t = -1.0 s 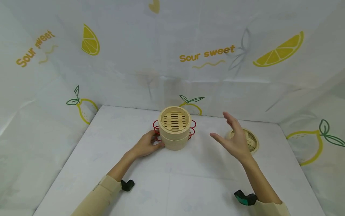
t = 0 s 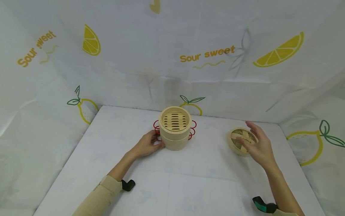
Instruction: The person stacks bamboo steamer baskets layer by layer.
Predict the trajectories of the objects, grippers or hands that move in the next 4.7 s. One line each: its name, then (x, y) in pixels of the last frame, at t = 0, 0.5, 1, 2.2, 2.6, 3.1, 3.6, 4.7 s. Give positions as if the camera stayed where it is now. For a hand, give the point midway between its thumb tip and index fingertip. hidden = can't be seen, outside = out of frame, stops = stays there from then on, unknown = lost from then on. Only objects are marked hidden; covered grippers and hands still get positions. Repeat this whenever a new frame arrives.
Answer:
woven bamboo steamer lid: (244, 141) (244, 141) (244, 141) (243, 141) (243, 141) (241, 140) (237, 136) (229, 131)
right hand: (246, 131) (250, 136) (249, 138) (248, 138) (249, 137) (249, 136) (247, 133) (238, 129)

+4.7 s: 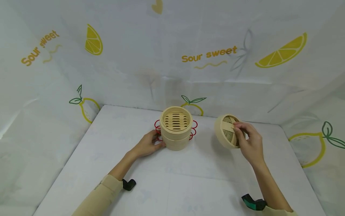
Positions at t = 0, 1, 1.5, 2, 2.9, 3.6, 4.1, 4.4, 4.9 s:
woven bamboo steamer lid: (230, 131) (221, 124) (213, 121) (205, 119) (198, 117) (191, 114) (185, 113) (183, 113) (180, 113)
right hand: (240, 129) (231, 122) (223, 119) (215, 118) (207, 115) (201, 112) (194, 111) (191, 111) (188, 111)

